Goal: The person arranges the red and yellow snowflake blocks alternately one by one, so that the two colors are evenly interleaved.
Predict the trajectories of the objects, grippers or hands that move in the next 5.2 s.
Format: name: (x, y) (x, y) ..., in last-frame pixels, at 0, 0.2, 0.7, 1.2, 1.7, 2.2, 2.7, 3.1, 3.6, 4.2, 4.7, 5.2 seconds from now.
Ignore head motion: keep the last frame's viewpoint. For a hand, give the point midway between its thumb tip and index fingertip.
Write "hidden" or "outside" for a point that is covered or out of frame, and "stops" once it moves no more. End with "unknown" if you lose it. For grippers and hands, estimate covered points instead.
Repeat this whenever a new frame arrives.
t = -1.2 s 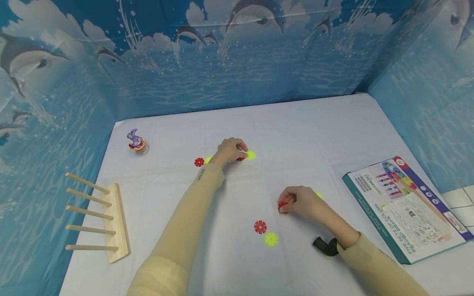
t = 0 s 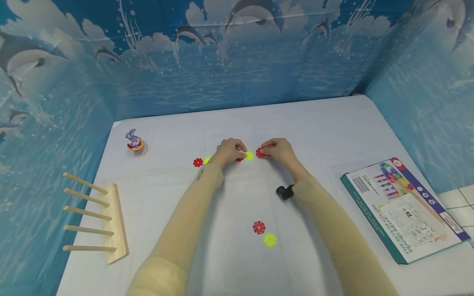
left hand: (253, 154) (253, 154) (253, 154) (253, 154) (253, 154) (259, 153) (264, 154) stops
right hand: (269, 149) (268, 151) (267, 152) (267, 153) (267, 153) (267, 153) (269, 153) (271, 151) (281, 175) (278, 227) (276, 240) (277, 242)

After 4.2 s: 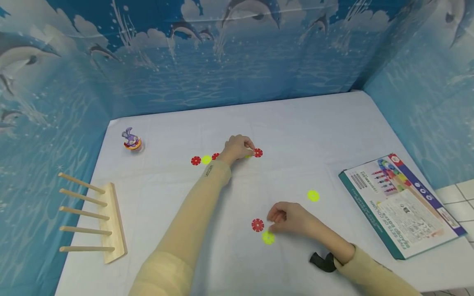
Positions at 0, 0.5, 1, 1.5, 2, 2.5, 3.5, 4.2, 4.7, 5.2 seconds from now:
yellow snowflake block: (268, 238) (267, 237) (269, 238) (268, 233) (269, 182) (269, 152) stops
left hand: (261, 152) (261, 152) (261, 152) (261, 152) (261, 152) (261, 151) (262, 152) (263, 150) (270, 150) (272, 150)
right hand: (277, 225) (274, 237) (275, 240) (276, 230) (278, 180) (278, 150) stops

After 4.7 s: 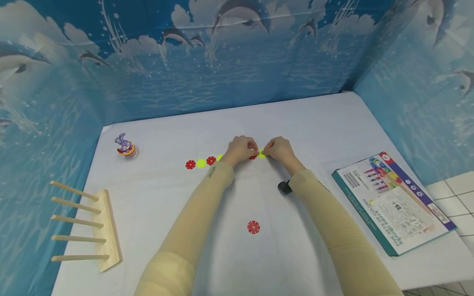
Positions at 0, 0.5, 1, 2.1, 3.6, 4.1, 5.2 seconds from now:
red snowflake block: (253, 227) (253, 227) (253, 227) (253, 226) (271, 156) stops
right hand: (273, 152) (273, 151) (269, 177) (259, 228) (280, 156) (281, 149) (282, 152)

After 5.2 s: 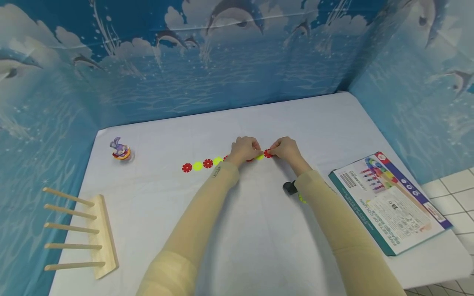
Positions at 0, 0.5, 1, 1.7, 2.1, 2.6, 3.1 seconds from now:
yellow snowflake block: (302, 199) (302, 199) (302, 199) (304, 194) (304, 196) (297, 190) (282, 151)
right hand: (278, 152) (278, 152) (289, 157) (305, 194) (309, 199) (303, 189) (291, 149)

